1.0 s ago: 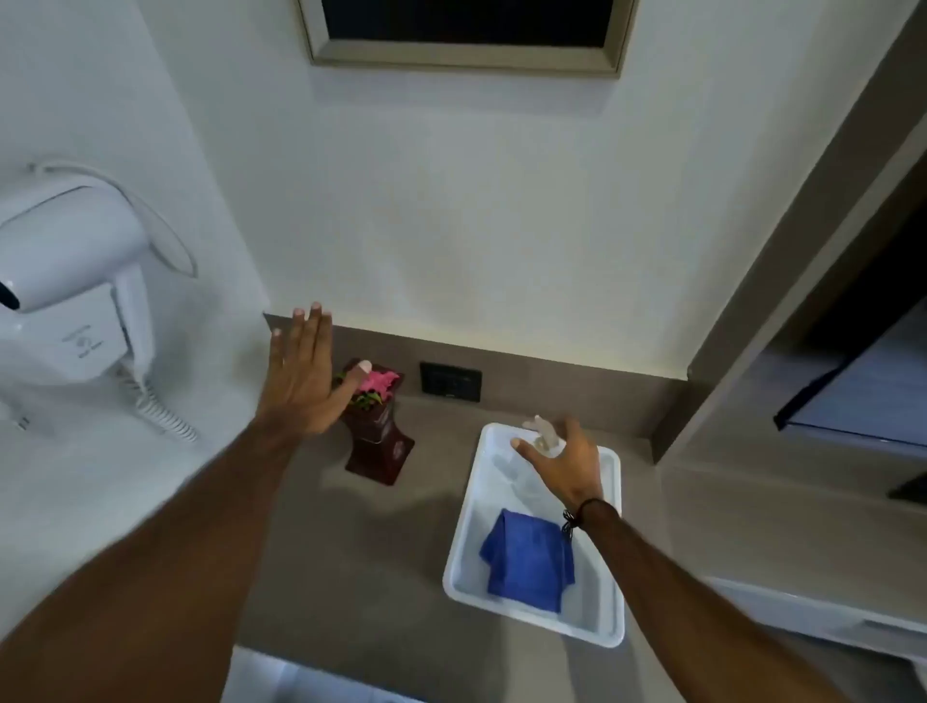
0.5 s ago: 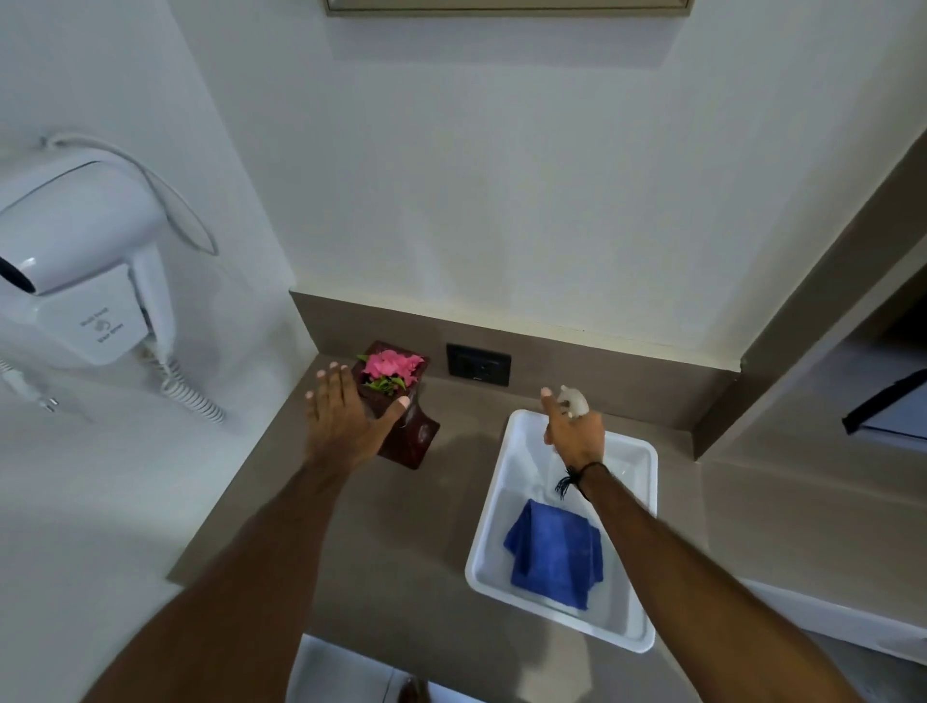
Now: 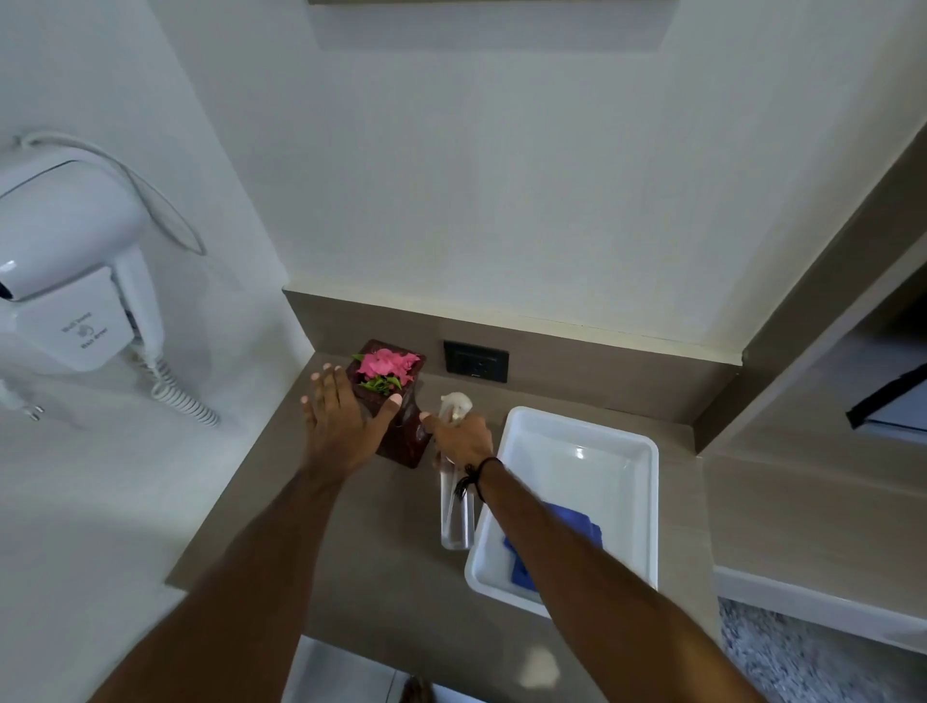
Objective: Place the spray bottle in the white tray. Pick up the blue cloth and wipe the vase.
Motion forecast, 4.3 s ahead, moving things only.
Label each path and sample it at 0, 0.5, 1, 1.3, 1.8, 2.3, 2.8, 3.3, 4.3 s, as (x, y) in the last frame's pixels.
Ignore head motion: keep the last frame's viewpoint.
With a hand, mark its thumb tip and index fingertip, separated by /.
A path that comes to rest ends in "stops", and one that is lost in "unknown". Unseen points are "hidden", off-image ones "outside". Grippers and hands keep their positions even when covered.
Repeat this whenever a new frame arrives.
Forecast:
clear spray bottle: (455, 478) (566, 427) (577, 441) stops
blue cloth: (568, 533) (568, 533) (568, 533) (548, 552) (528, 521) (426, 395) (435, 407) (413, 412) (432, 422)
right hand: (424, 416)/(439, 429) (544, 380)/(546, 397) (544, 435)/(567, 425) (540, 537)/(566, 516) (513, 499)/(532, 496) (401, 422)/(408, 411) (418, 438)/(430, 419) (406, 443)/(412, 426) (426, 446)/(433, 424)

